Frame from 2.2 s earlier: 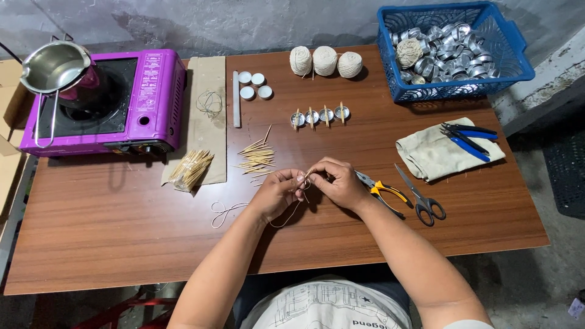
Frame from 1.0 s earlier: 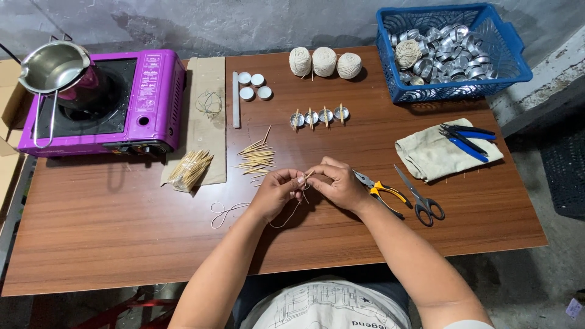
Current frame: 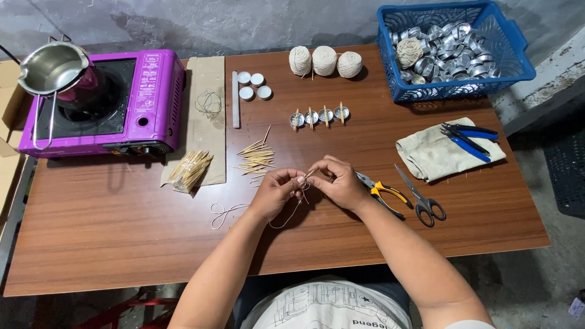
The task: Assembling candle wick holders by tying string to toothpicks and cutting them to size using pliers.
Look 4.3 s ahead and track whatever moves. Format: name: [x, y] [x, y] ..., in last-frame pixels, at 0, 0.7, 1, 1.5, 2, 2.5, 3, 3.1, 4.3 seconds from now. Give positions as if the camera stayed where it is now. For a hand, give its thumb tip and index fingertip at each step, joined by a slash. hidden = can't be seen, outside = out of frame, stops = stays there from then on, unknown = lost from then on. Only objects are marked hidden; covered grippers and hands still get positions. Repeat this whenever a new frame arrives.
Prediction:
length of white wick string: [289, 218] [289, 217] [283, 223] [239, 206] [240, 206] [288, 218] stops

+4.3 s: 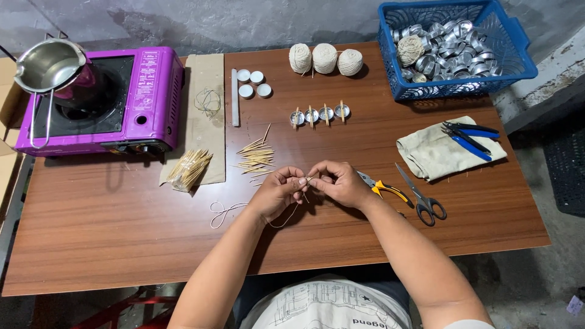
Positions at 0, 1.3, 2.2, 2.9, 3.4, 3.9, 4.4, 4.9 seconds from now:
length of white wick string: [289, 218] [288, 219] [288, 219] [288, 219] [288, 220] [287, 219] [239, 204] [239, 204]
right hand: [311, 184]/[308, 178] [313, 177]/[309, 168] stops

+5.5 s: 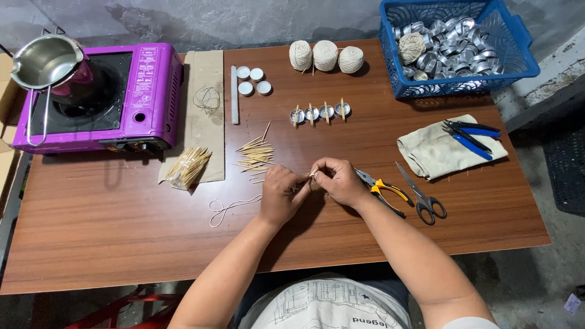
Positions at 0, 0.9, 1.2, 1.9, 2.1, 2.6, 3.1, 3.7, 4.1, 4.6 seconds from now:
length of white wick string: [239, 203] [283, 222] [289, 217] stops
left hand: [309, 181]/[308, 178] [312, 179]/[313, 175] [311, 179]/[307, 172] [308, 174]/[310, 176] [307, 173]/[309, 175] [312, 178]/[312, 180] [312, 180]/[313, 181] [308, 181]/[312, 181] [304, 174]/[306, 183] [296, 166]/[297, 170]

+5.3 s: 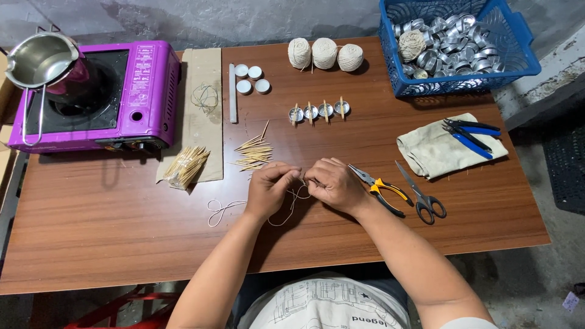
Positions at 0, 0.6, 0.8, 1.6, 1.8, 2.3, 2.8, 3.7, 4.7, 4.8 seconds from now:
pair of toothpicks (wick holder): [303, 179] [309, 170] [308, 171] [306, 176] [304, 178] [308, 173] [309, 169] [309, 177] [308, 170] [307, 169]
left hand: [298, 172]/[300, 169] [310, 178]/[307, 175] [311, 181]/[311, 179] [293, 173]/[298, 169] [295, 174]/[302, 165] [315, 188]/[314, 177] [311, 183]/[310, 174] [310, 182]/[309, 176] [307, 177]/[308, 173] [308, 177]/[309, 173]
right hand: [307, 180]/[308, 182] [316, 164]/[317, 174] [313, 168]/[313, 173] [311, 177]/[311, 178] [309, 180]/[310, 181] [312, 170]/[311, 171] [312, 166]/[312, 166] [306, 176]/[306, 178] [315, 167]/[313, 167] [318, 169]/[315, 161]

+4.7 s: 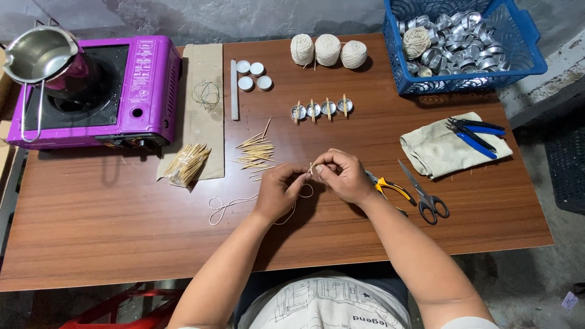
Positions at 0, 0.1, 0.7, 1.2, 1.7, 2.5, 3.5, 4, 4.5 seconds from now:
black-handled scissors: [423, 196] [423, 196] [421, 195] [420, 195] [429, 195] [336, 209] [332, 207] [332, 207] [353, 206]
right hand: [318, 166]/[316, 165] [320, 167]/[318, 160] [401, 171]/[400, 159] [427, 216]/[427, 192] [431, 220]/[436, 194] [337, 221]/[324, 217] [333, 211]/[320, 215] [328, 214]/[323, 216] [354, 216]/[335, 205]

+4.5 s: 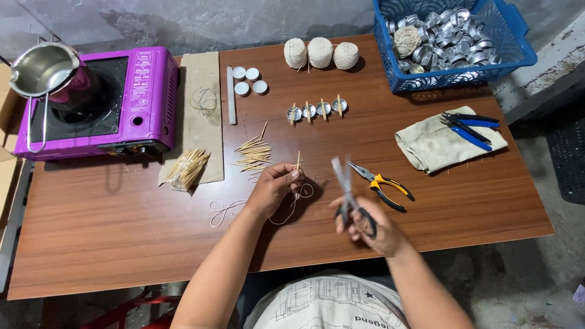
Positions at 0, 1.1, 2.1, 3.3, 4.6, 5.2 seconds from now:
black-handled scissors: [350, 201] [410, 176] [418, 180] stops
length of white wick string: [289, 216] [289, 215] [288, 214] [240, 201] stops
pair of toothpicks (wick holder): [298, 163] [306, 167] [315, 174] [316, 171] [318, 172] [319, 176]
left hand: [299, 172]/[301, 173] [305, 178]/[309, 176] [312, 183]/[316, 181] [314, 180]/[318, 164] [317, 184]/[319, 175] [313, 184]/[315, 175]
right hand: [351, 210]/[333, 201] [409, 189]/[411, 178] [319, 173]/[319, 177] [323, 172]/[322, 172] stops

